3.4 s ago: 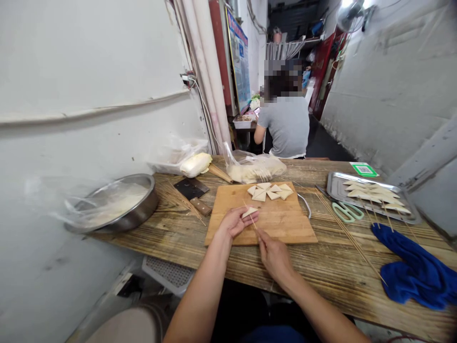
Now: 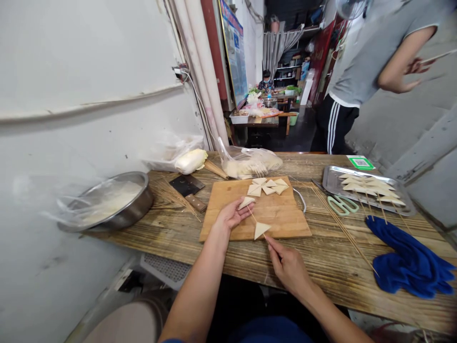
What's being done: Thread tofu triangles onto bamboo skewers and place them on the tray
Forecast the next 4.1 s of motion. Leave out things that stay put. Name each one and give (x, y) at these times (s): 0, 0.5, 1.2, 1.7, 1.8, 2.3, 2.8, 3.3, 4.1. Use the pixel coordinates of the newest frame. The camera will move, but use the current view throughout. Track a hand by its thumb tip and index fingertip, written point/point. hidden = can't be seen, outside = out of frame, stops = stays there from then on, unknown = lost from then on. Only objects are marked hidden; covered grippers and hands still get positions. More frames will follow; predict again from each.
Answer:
bamboo skewer: (264, 235) (264, 235) (262, 233) (261, 231) (261, 231) (259, 230) (258, 230) (256, 228) (253, 220)
tofu triangle: (261, 229) (261, 230) (259, 228) (259, 227) (259, 226) (257, 225) (256, 226) (254, 222) (251, 213)
right hand: (271, 248)/(264, 237) (272, 249)/(264, 237) (270, 248)/(263, 236) (268, 245)/(261, 235) (268, 244)/(261, 235) (266, 243)/(260, 233) (264, 244)/(258, 233) (262, 239)/(257, 228) (258, 229)/(254, 219)

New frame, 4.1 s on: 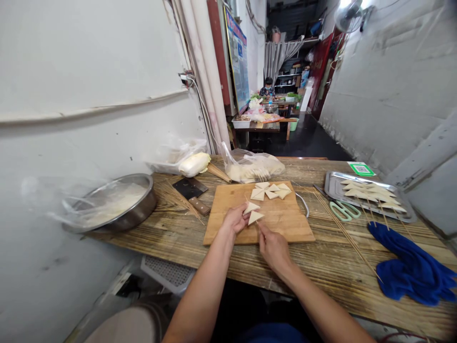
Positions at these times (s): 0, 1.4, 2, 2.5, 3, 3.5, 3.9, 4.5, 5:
bamboo skewer: (257, 224) (285, 233) (271, 240) (270, 240) (270, 239) (270, 238) (267, 235) stops
tofu triangle: (255, 217) (281, 226) (267, 234) (267, 234) (267, 233) (267, 232) (264, 229) stops
tofu triangle: (251, 207) (276, 215) (262, 224) (262, 223) (263, 223) (261, 222) (259, 220) stops
tofu triangle: (256, 192) (251, 195) (252, 206) stops
left hand: (248, 203)/(252, 203) (249, 196)/(246, 191) (248, 203)/(250, 203) stops
right hand: (262, 233)/(258, 223) (290, 247)/(283, 234) (278, 254)/(271, 242) (278, 253)/(270, 241) (278, 253)/(270, 241) (277, 250)/(269, 239) (274, 247)/(267, 237) (273, 246)/(265, 236) (272, 244)/(265, 233)

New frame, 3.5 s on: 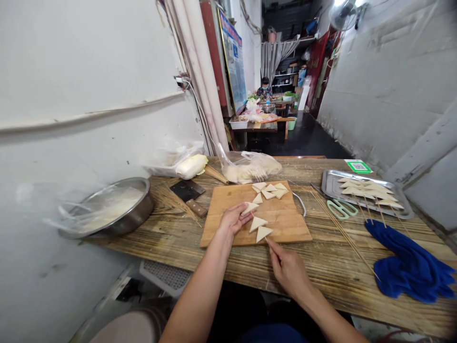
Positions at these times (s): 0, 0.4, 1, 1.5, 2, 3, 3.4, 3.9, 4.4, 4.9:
bamboo skewer: (266, 238) (263, 236) (262, 235) (261, 233) (261, 231) (260, 231) (261, 230) (309, 218) (370, 197) (369, 199)
tofu triangle: (263, 232) (260, 230) (259, 229) (258, 227) (257, 224) (257, 224) (258, 223) (302, 209) (365, 193) (365, 192)
tofu triangle: (257, 223) (255, 220) (254, 220) (253, 218) (252, 215) (252, 216) (252, 214) (296, 199) (362, 186) (360, 185)
tofu triangle: (251, 208) (250, 207) (249, 207) (249, 206) (249, 206) (248, 206) (249, 205) (290, 189) (358, 180) (355, 179)
right hand: (273, 251)/(266, 240) (270, 248)/(263, 237) (269, 247)/(262, 236) (268, 244)/(261, 234) (267, 242)/(261, 231) (267, 242)/(260, 232) (267, 241)/(261, 230) (314, 227)/(308, 225) (370, 196)/(371, 201) (345, 237)/(348, 242)

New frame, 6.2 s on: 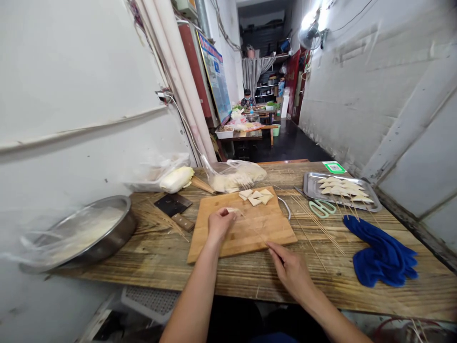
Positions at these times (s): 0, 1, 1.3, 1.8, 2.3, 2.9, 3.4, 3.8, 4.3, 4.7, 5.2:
bamboo skewer: (263, 242) (270, 229) (270, 254) (263, 254) (261, 253) (261, 252) (261, 255) (260, 253) (257, 252) stops
right hand: (273, 253)/(265, 244) (280, 240)/(273, 236) (265, 236)/(260, 236) (257, 245)/(249, 238) (256, 243)/(248, 237) (255, 243)/(248, 237) (254, 241)/(247, 237) (253, 241)/(247, 234) (251, 239)/(249, 240) stops

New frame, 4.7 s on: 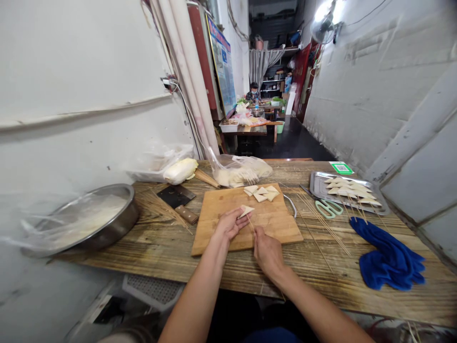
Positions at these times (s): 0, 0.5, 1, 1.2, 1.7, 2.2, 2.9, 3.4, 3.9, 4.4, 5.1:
bamboo skewer: (262, 248) (261, 248) (260, 243) (260, 241) (267, 239) (288, 232) (282, 235) (267, 245) stops
tofu triangle: (246, 211) (246, 210) (248, 213) (251, 214) (259, 212) (279, 213) (272, 218) (258, 230) stops
tofu triangle: (260, 198) (260, 198) (260, 198) (260, 198) (260, 198) (261, 196) (257, 202) (243, 207) (245, 208) stops
left hand: (243, 210)/(244, 208) (244, 207)/(244, 208) (246, 208)/(246, 210) (250, 209)/(250, 211) (258, 207)/(258, 209) (263, 200)/(267, 199) (256, 199)/(259, 200) (241, 205)/(244, 203) (243, 205)/(243, 204) stops
right hand: (256, 236)/(254, 235) (255, 237)/(253, 234) (254, 236)/(252, 230) (254, 228)/(253, 222) (265, 227)/(260, 226) (286, 225)/(281, 227) (281, 233)/(275, 230) (268, 245)/(261, 244) stops

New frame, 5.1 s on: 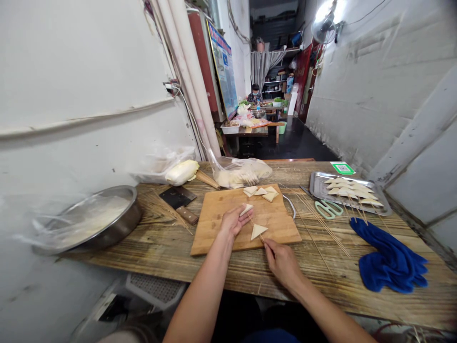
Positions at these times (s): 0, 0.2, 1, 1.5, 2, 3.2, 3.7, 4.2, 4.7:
bamboo skewer: (265, 243) (265, 243) (261, 240) (260, 236) (258, 231) (277, 231) (274, 232) (265, 241) (268, 238)
tofu triangle: (258, 231) (258, 230) (255, 226) (254, 223) (252, 220) (273, 222) (270, 223) (259, 229) (262, 227)
tofu triangle: (246, 209) (247, 209) (249, 209) (250, 210) (248, 209) (269, 213) (265, 214) (253, 221) (256, 217)
tofu triangle: (261, 191) (261, 191) (261, 191) (261, 191) (261, 191) (255, 190) (251, 201) (243, 204) (237, 199)
left hand: (245, 206)/(245, 205) (246, 206)/(246, 206) (248, 207)/(248, 207) (249, 207)/(250, 208) (244, 204)/(248, 207) (257, 194)/(256, 187) (248, 198)/(250, 200) (241, 203)/(242, 203) (236, 201)/(235, 202)
right hand: (267, 245)/(260, 245) (267, 245)/(260, 246) (263, 241)/(259, 244) (261, 238)/(257, 238) (260, 235)/(255, 233) (281, 236)/(276, 234) (277, 239)/(272, 235) (269, 246)/(263, 241) (271, 244)/(265, 238)

